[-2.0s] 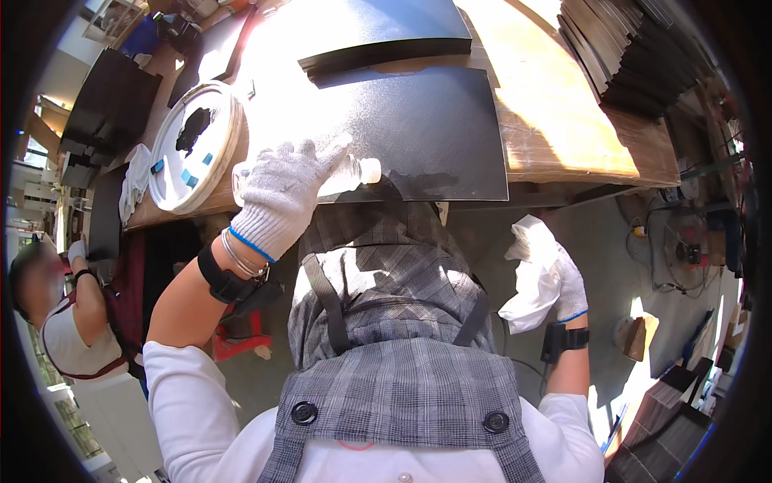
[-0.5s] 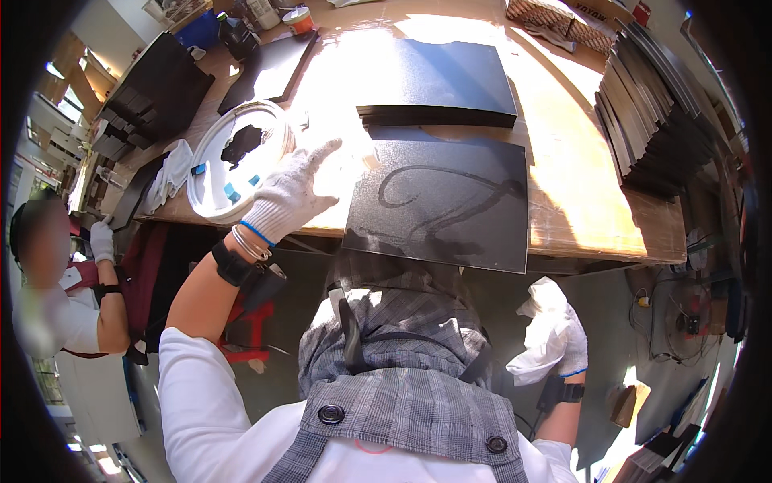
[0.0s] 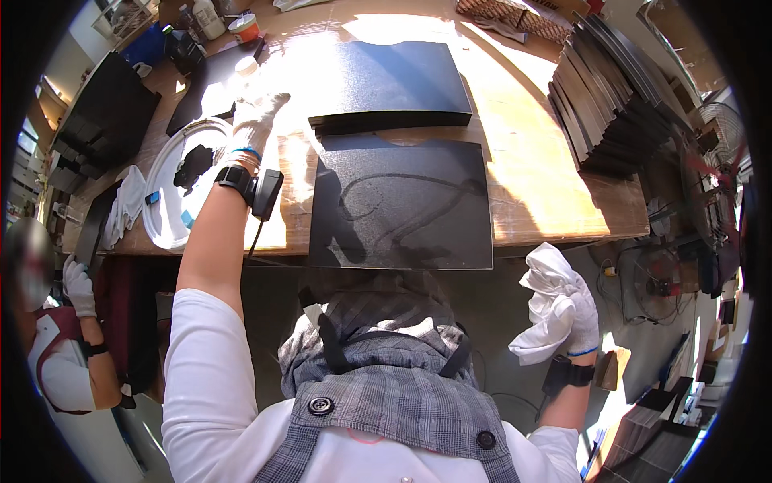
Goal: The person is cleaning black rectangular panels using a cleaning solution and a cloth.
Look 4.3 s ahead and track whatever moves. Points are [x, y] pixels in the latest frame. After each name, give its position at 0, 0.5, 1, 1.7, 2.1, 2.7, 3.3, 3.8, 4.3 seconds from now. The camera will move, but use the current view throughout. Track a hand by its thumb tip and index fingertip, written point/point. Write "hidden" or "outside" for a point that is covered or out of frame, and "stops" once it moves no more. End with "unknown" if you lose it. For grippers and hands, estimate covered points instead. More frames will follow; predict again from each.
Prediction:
black notched panel: [402, 205] [401, 205] [399, 199] [399, 200] [399, 199] [398, 199] [399, 198] [402, 198] [393, 191]
white wiping cloth: [545, 302] [467, 189] [421, 244] [449, 264] [441, 266] [443, 270] [370, 248] [340, 252] [416, 244]
clear plastic bottle with white cap: [250, 94] [273, 103] stops
left hand: [285, 100]/[275, 92] [324, 195]/[324, 178] [328, 191]/[329, 179] [331, 188]/[332, 178] [332, 187]/[332, 177] [328, 186]/[330, 175] [332, 186]/[332, 179] [333, 190]/[333, 179] [330, 194]/[331, 182]
right hand: [565, 286]/[557, 273] [451, 203]/[447, 161] [431, 266]/[429, 246] [445, 273]/[445, 249] [433, 265]/[439, 250] [435, 268]/[439, 249] [370, 266]/[385, 248] [339, 269]/[349, 250] [408, 229]/[406, 204]

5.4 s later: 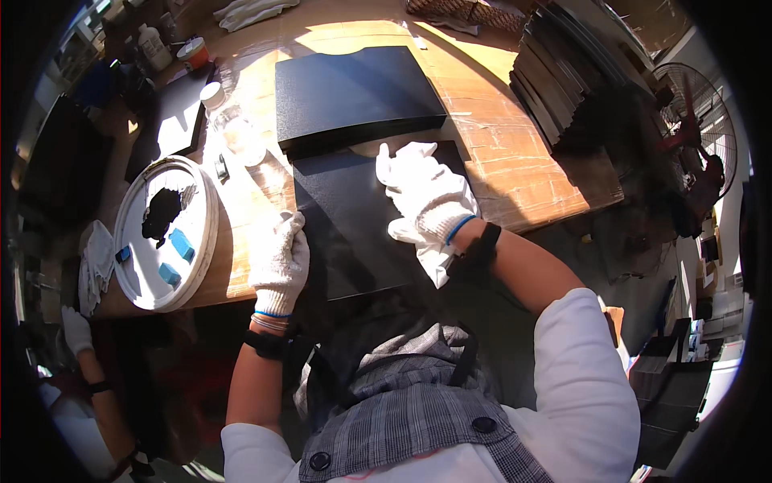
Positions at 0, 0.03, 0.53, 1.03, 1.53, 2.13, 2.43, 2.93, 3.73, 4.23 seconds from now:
black notched panel: [376, 223] [377, 225] [380, 219] [394, 215] [369, 221] [435, 201] [400, 199] [386, 201] stops
white wiping cloth: [410, 193] [395, 211] [464, 210] [503, 236] [418, 204] [359, 196] [310, 179] stops
left hand: [301, 232]/[302, 221] [301, 232]/[301, 221] [301, 233]/[294, 218] [297, 228]/[291, 215] [296, 227]/[292, 216] [313, 230]/[312, 220] [286, 235]/[283, 221] [278, 230]/[275, 218] stops
right hand: [402, 216]/[395, 168] [389, 244]/[377, 197] [452, 225]/[445, 176] [499, 231]/[502, 215] [406, 208]/[406, 171] [338, 206]/[343, 177] [295, 199]/[299, 180] [289, 198]/[296, 181] [283, 192]/[295, 174] [279, 194]/[294, 171]

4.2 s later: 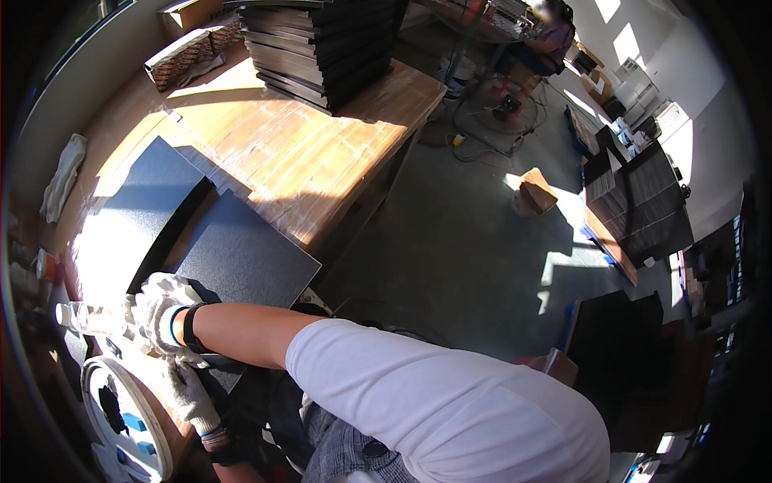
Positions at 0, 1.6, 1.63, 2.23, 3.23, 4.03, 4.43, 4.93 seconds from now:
black notched panel: [235, 275] [227, 306] [227, 309] [228, 314] [236, 306] [238, 297] [217, 311] [175, 300]
white wiping cloth: [159, 308] [207, 339] [219, 356] [325, 241] [353, 289] [373, 240] [290, 250] [288, 184]
left hand: [179, 363]/[172, 356] [244, 396]/[251, 381] [241, 397]/[247, 380] [236, 393]/[246, 379] [239, 390]/[244, 376] [245, 390]/[250, 381] [236, 391]/[235, 378] [164, 353]/[148, 342]
right hand: [151, 342]/[149, 315] [217, 364]/[199, 353] [237, 382]/[217, 374] [291, 216]/[281, 202] [318, 248]/[321, 242] [353, 180]/[335, 183] [251, 183]/[240, 183] [290, 77]/[278, 68]

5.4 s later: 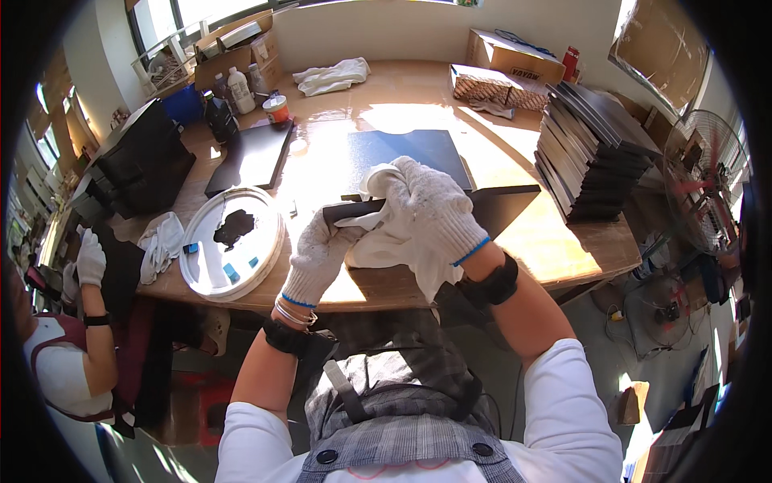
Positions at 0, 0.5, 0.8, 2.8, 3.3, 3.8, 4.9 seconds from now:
black notched panel: [476, 211] [388, 225] [422, 266] [435, 308] [423, 328] [436, 307] [437, 298]
white wiping cloth: [392, 232] [420, 239] [528, 271] [553, 291] [414, 283] [374, 332] [366, 342]
left hand: [357, 228]/[358, 207] [352, 233]/[353, 214] [368, 286]/[368, 263] [366, 351]/[377, 349] [364, 359]/[374, 350] [372, 360]/[377, 340] [350, 342]/[380, 334]
right hand: [385, 189]/[394, 181] [420, 202]/[418, 182] [554, 209]/[548, 195] [549, 280]/[556, 264] [408, 294]/[409, 271] [364, 353]/[357, 330] [371, 349]/[359, 331]

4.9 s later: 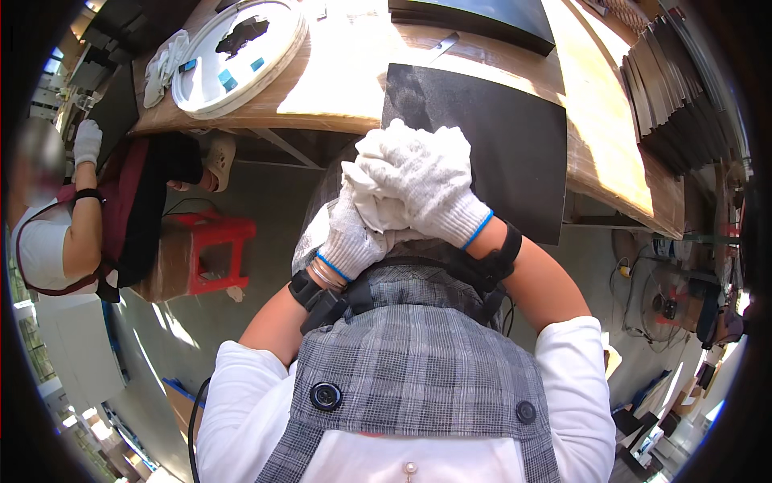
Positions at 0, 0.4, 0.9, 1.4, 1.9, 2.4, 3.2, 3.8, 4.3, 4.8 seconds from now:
black notched panel: [482, 151] [479, 133] [460, 105] [464, 76] [476, 75] stops
white wiping cloth: [388, 175] [592, 257] [533, 227] [540, 198] [544, 202] [551, 211] [551, 221] [563, 226] [572, 117] [474, 29]
clear plastic bottle with white cap: outside outside outside outside outside [357, 4] [359, 36] [430, 47] [362, 38] outside
left hand: [367, 169]/[409, 168] [399, 188]/[411, 162] [379, 134]/[391, 111] [386, 96]/[388, 86] outside [372, 30]/outside [416, 35]/[423, 17] [468, 61]/[483, 46] [364, 59]/[367, 10] outside
right hand: [393, 185]/[382, 158] [592, 241]/[600, 223] [560, 213]/[549, 196] [575, 179]/[549, 171] [575, 183]/[556, 177] [579, 191]/[560, 184] [587, 200]/[562, 194] [598, 206]/[577, 191] [583, 114]/[594, 92] [458, 34]/[458, 19]

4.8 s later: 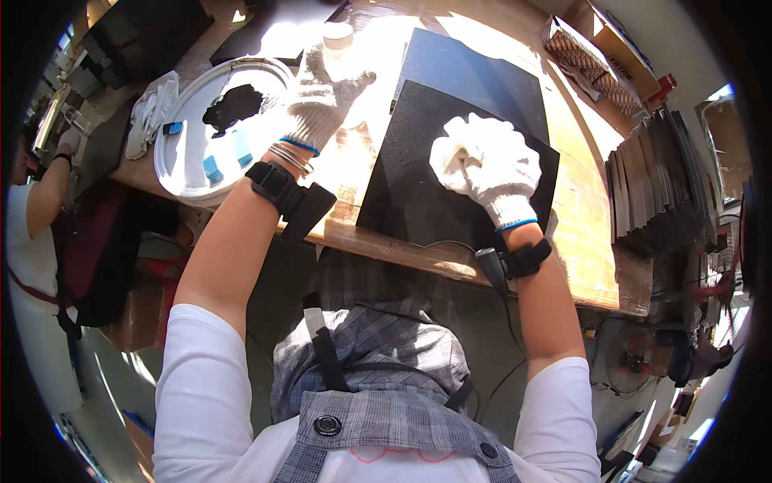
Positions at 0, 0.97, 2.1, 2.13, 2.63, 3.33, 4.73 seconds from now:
black notched panel: [456, 175] [468, 167] [453, 247] [454, 245] [468, 235] stops
white wiping cloth: [470, 151] [407, 202] [485, 247] [483, 244] [423, 294] [415, 285] [396, 278]
clear plastic bottle with white cap: [334, 70] [356, 94] stops
left hand: [360, 88]/[362, 60] [369, 160]/[363, 138] [376, 251]/[386, 231] [372, 251]/[381, 231] [382, 316]/[389, 280] [388, 314]/[390, 280] [395, 331]/[395, 284]
right hand: [453, 155]/[456, 136] [401, 196]/[396, 171] [478, 243]/[476, 210] [478, 243]/[475, 210] [431, 325]/[398, 304] [411, 322]/[385, 296] [395, 295]/[373, 278]

